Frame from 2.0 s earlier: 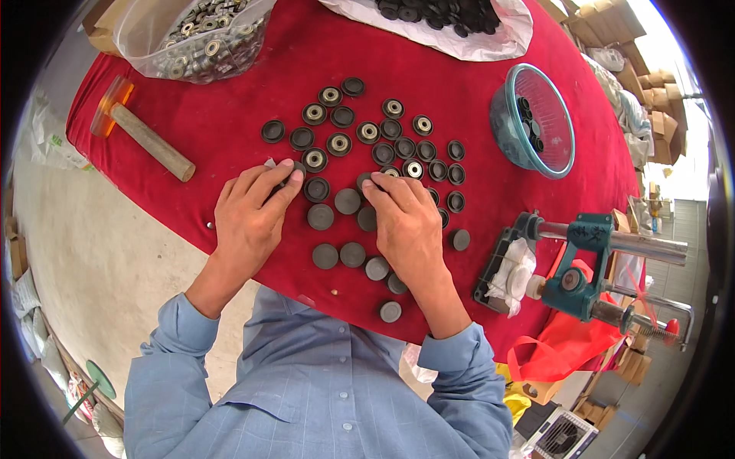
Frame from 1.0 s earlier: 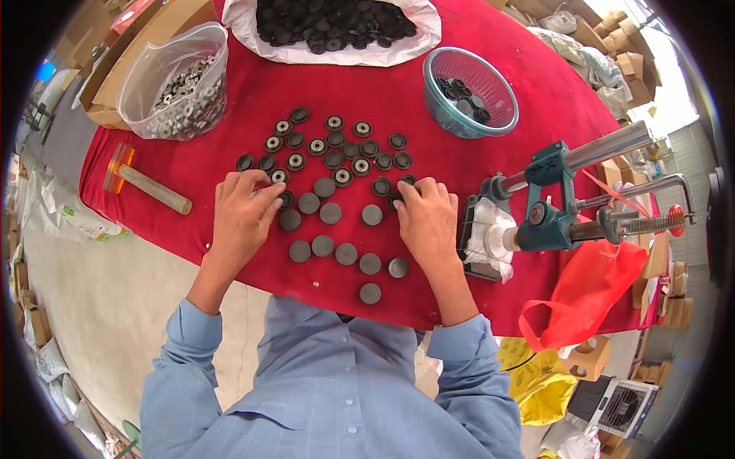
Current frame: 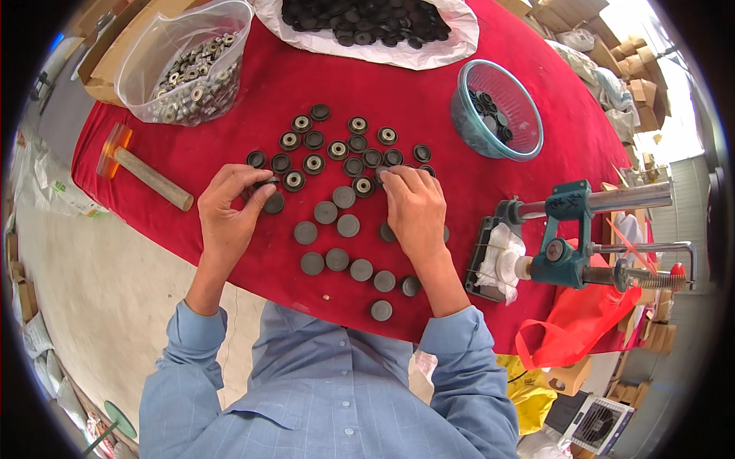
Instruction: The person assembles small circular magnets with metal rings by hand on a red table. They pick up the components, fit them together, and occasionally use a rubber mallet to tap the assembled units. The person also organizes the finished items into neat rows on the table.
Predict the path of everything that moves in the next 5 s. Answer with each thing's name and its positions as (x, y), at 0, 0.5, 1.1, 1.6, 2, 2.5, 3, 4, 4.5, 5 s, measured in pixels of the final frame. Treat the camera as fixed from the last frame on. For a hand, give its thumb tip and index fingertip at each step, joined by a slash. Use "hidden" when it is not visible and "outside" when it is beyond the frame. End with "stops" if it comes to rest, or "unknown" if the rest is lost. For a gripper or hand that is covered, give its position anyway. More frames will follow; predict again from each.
left hand: (271, 188)/(269, 173) (288, 188)/(294, 174) (291, 207)/(295, 186) (290, 218)/(299, 193) (291, 219)/(301, 193) (291, 221)/(299, 193) (277, 176)/(279, 156) (282, 167)/(277, 151) (300, 154)/(304, 133) (311, 151)/(315, 131)
right hand: (389, 187)/(385, 174) (392, 205)/(385, 177) (413, 210)/(417, 195) (378, 196)/(382, 182) (373, 186)/(370, 180) (371, 202)/(362, 187) (375, 204)/(367, 185) (356, 143)/(355, 131) (349, 161)/(338, 147) (353, 178)/(339, 156)

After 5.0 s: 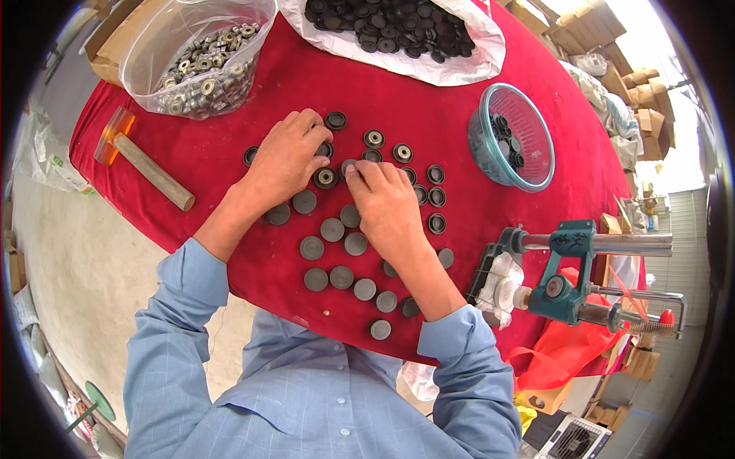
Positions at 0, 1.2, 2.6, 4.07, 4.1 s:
left hand: (321, 159)/(328, 140) (317, 208)/(324, 178) (327, 124)/(332, 105) (291, 183)/(299, 154) (292, 183)/(299, 154)
right hand: (363, 192)/(350, 169) (375, 184)/(390, 169) (368, 157)/(381, 146) (407, 154)/(410, 149) (406, 154)/(409, 149)

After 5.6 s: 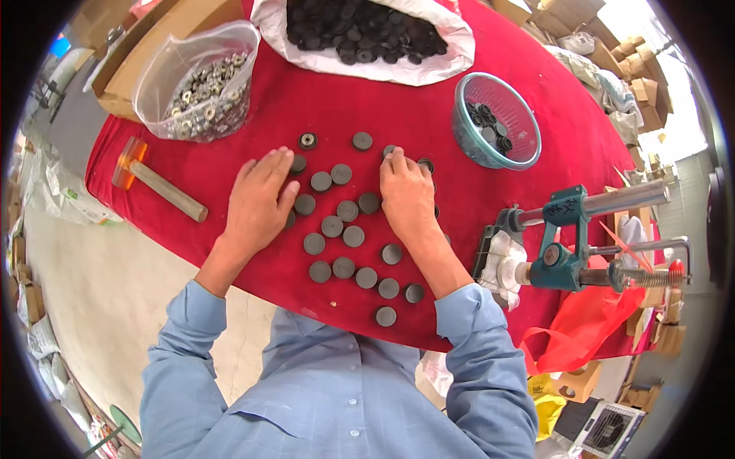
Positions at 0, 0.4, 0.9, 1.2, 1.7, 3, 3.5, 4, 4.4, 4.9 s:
black plastic cap: hidden hidden (267, 180) (267, 180) (267, 180) (267, 180) (267, 180) (261, 181) (256, 182) (250, 184)
left hand: (286, 182)/(288, 150) (300, 201)/(300, 169) (252, 181)/(253, 157) (269, 155)/(268, 136) (294, 149)/(301, 137) (292, 148)/(299, 137) (271, 164)/(302, 145) (281, 191)/(302, 163) (290, 196)/(305, 170) (254, 201)/(267, 178)
right hand: (392, 181)/(390, 160) (402, 169)/(397, 152) (439, 226)/(435, 211) (437, 231)/(433, 217) (423, 245)/(423, 231) (413, 257)/(411, 241) (410, 258)/(408, 243) (413, 253)/(411, 241) (426, 248)/(423, 233) (439, 224)/(442, 203)

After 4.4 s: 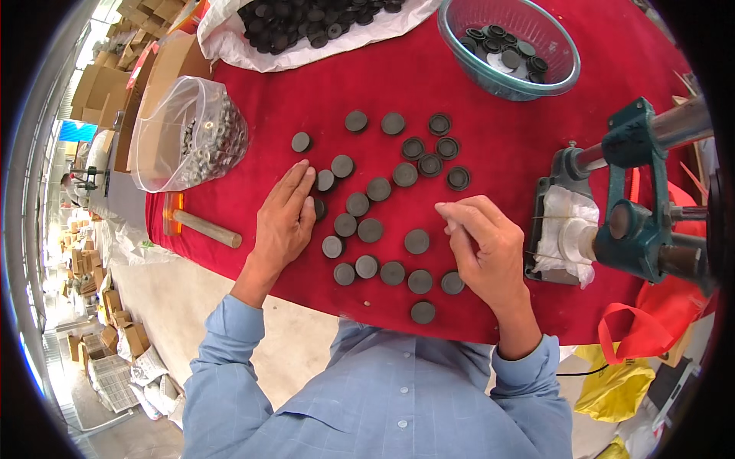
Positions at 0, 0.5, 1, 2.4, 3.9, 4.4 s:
black plastic cap: (293, 187) (287, 190) (277, 179) hidden hidden hidden
bunch of black plastic caps: (436, 153) (436, 153) (434, 142) (426, 142) (514, 16) hidden
left hand: (307, 199)/(312, 169) (279, 212)/(282, 188) (276, 190)/(264, 172) (414, 145)/(420, 133) (512, 18)/outside (298, 152)/(301, 125)
right hand: (456, 223)/(445, 207) (469, 188)/(464, 162) (451, 159)/(447, 135) (435, 155)/(438, 137) (530, 23)/(540, 8) (427, 139)/(410, 106)

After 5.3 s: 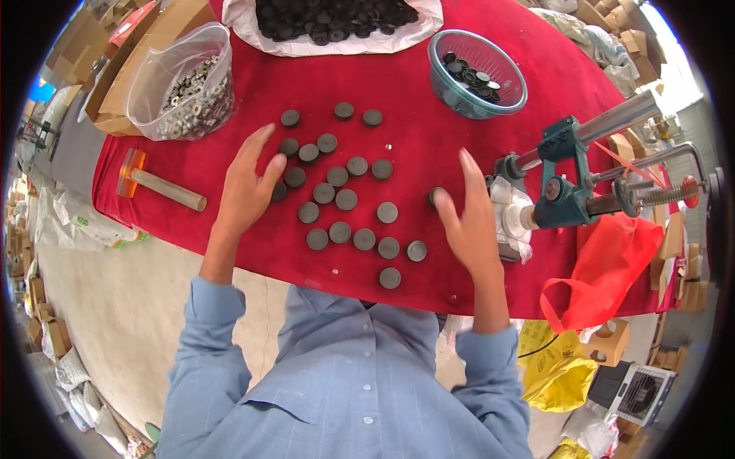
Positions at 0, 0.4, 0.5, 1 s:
dark round capped disc: (317, 239) (317, 239) (316, 238) (298, 176)
dark round capped disc: (340, 232) (340, 232) (340, 232) (328, 180)
dark round capped disc: (364, 240) (364, 240) (364, 240) (349, 183)
dark round capped disc: (388, 248) (387, 235) (388, 214) (363, 167)
dark round capped disc: (417, 250) (415, 251) (411, 242) (390, 194)
dark round capped disc: (389, 278) (384, 257) (382, 236) (370, 188)
dark round capped disc: (308, 212) (308, 212) (310, 214) (316, 164)
dark round capped disc: (346, 200) (346, 200) (346, 200) (342, 164)
dark round capped disc: (324, 193) (324, 193) (324, 193) (330, 147)
dark round capped disc: (387, 212) (387, 212) (386, 193) (387, 172)
dark round capped disc: (436, 197) (438, 198) (424, 187) hidden
left hand: (281, 162)/(269, 127) (345, 272)/(280, 194) (344, 253)/(283, 181) (325, 188)/(288, 133)
right hand: (436, 198)/(462, 154) (373, 275)/(438, 199) (363, 256)/(424, 177) (351, 210)/(399, 136)

